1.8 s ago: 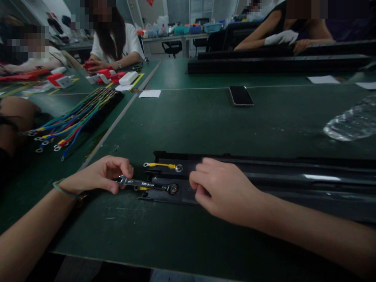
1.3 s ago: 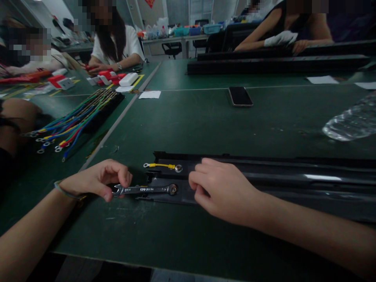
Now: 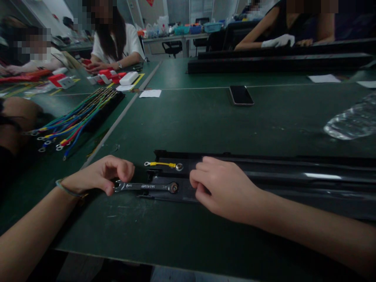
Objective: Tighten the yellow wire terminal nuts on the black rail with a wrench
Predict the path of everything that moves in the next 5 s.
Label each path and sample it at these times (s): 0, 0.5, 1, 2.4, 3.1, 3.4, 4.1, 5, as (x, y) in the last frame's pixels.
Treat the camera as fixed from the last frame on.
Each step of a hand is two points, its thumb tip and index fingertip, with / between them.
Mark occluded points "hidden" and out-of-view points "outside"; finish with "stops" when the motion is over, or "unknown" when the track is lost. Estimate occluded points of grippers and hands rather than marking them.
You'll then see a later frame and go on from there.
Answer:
silver combination wrench: (146, 186) (147, 184) (151, 179) (147, 185) (147, 184) stops
left hand: (113, 193)/(123, 183) (116, 185)/(126, 177) (124, 172)/(133, 167) (114, 190)/(125, 181) (113, 188)/(126, 181) (113, 186)/(126, 181) (116, 185)/(129, 179) (118, 181)/(128, 180)

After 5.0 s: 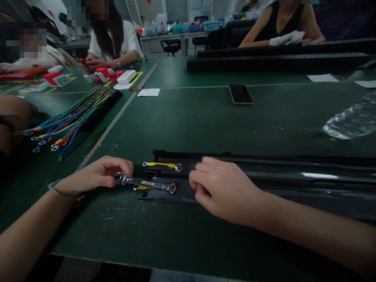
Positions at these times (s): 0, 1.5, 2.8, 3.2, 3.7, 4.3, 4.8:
left hand: (115, 182)/(126, 181) (119, 179)/(124, 183) (116, 186)/(119, 174) (109, 200)/(117, 183) (108, 202)/(118, 185) (115, 188)/(121, 177) (119, 188)/(124, 180)

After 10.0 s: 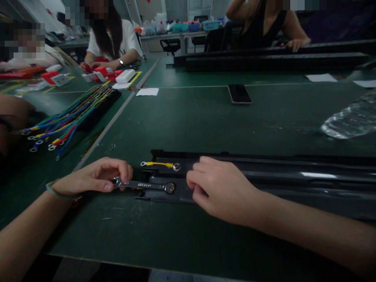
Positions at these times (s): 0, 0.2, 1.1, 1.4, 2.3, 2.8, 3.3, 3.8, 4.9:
left hand: (115, 186)/(124, 185) (115, 187)/(124, 185) (117, 188)/(125, 187) (120, 189)/(126, 187) (121, 191)/(126, 188) (124, 191)/(127, 189) (121, 190)/(125, 189) (117, 187)/(126, 186) (118, 181)/(126, 182)

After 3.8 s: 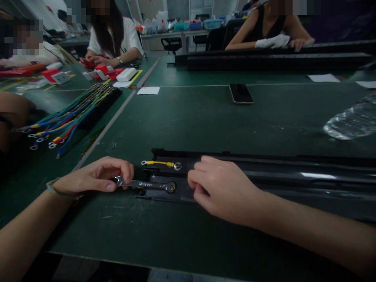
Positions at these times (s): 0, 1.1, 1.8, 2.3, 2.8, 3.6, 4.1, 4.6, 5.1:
left hand: (118, 185)/(126, 185) (119, 180)/(127, 181) (119, 182)/(126, 183) (121, 186)/(128, 185) (122, 187)/(128, 186) (123, 186)/(128, 186) (126, 187)/(129, 189) (123, 182)/(129, 184) (123, 181)/(130, 182)

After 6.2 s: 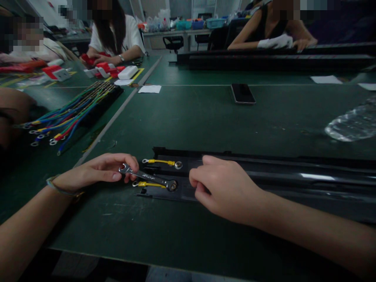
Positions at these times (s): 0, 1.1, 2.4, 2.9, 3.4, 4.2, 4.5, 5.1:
silver combination wrench: (148, 177) (144, 186) (145, 183) (148, 177) stops
left hand: (123, 176)/(134, 172) (102, 193)/(121, 191) (107, 185)/(123, 184) (110, 179)/(130, 171) (111, 178)/(132, 170) (111, 179)/(132, 171) (111, 180)/(133, 171) (114, 181)/(133, 173)

